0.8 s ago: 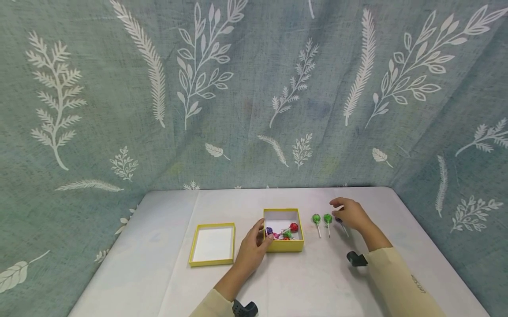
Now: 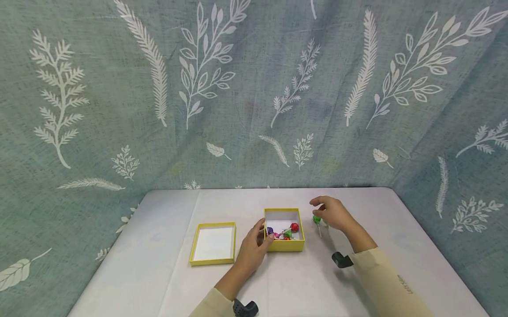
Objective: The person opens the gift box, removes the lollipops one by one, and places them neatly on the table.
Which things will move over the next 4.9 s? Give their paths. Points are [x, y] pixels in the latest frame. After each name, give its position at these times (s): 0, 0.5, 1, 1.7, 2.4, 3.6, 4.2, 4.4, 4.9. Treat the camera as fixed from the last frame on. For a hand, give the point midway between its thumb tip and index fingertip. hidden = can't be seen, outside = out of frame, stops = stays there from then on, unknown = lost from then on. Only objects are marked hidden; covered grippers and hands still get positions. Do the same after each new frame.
right hand: [301, 207] [286, 212] [278, 217] [263, 230] [260, 229] [259, 229] [260, 231] [260, 231] [262, 222]

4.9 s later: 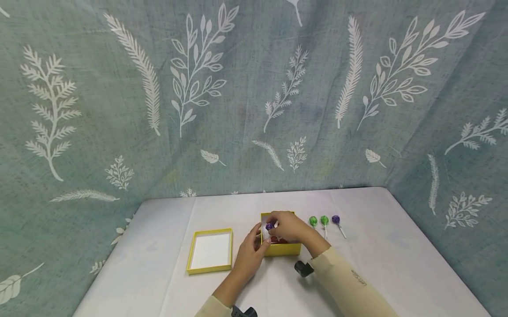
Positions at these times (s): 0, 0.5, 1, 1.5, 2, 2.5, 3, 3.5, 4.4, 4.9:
purple lollipop: [270, 227] [274, 220] [292, 208] [312, 205] [334, 209] [344, 213] [347, 215] stops
right hand: [258, 227] [263, 221] [280, 208] [300, 205] [321, 207] [333, 212] [336, 215] [337, 217] [303, 210] [281, 214]

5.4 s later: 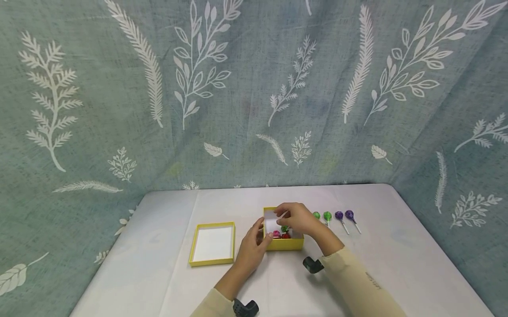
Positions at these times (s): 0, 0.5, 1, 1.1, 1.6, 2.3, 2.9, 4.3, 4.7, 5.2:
pink lollipop: [276, 233] hidden hidden hidden [277, 223] [282, 213] [295, 208] [330, 206] [342, 206] [355, 206]
right hand: [266, 217] [258, 229] [263, 230] [264, 231] [261, 222] [267, 213] [280, 209] [315, 207] [327, 207] [341, 205]

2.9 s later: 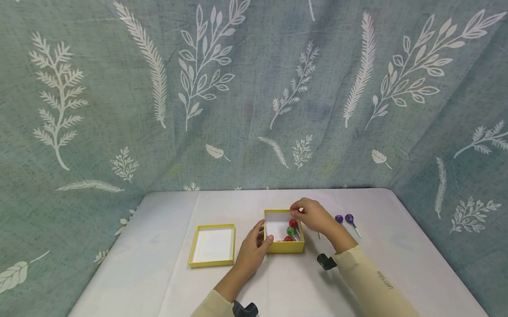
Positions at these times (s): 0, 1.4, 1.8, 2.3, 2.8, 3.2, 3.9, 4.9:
pink lollipop: [296, 210] [331, 209] [343, 209] [356, 210] [359, 214] [359, 214] hidden hidden
right hand: [281, 211] [315, 209] [328, 210] [342, 208] [346, 213] [345, 212] [344, 210] [309, 207]

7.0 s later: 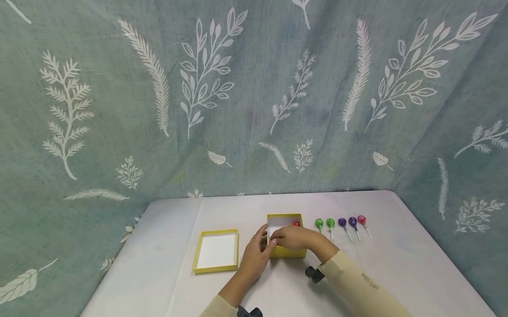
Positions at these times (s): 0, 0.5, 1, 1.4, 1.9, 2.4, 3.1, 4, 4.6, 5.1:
pink lollipop: hidden hidden hidden hidden [284, 233] [287, 222] [309, 221] [328, 244] [330, 253] [331, 250]
right hand: [262, 241] [261, 242] [261, 244] [263, 242] [271, 236] [273, 223] [295, 218] [315, 242] [316, 253] [317, 250]

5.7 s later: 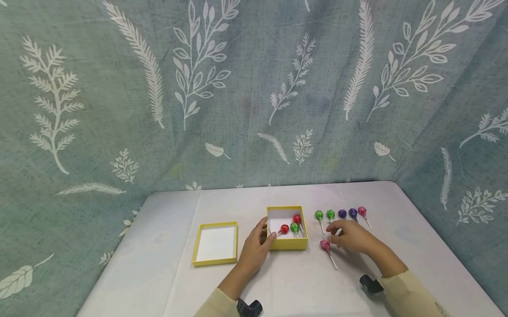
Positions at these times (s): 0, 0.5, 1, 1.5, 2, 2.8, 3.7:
right hand: [317, 236] [299, 224] [276, 222] [268, 223] [265, 227] [265, 225] [263, 221]

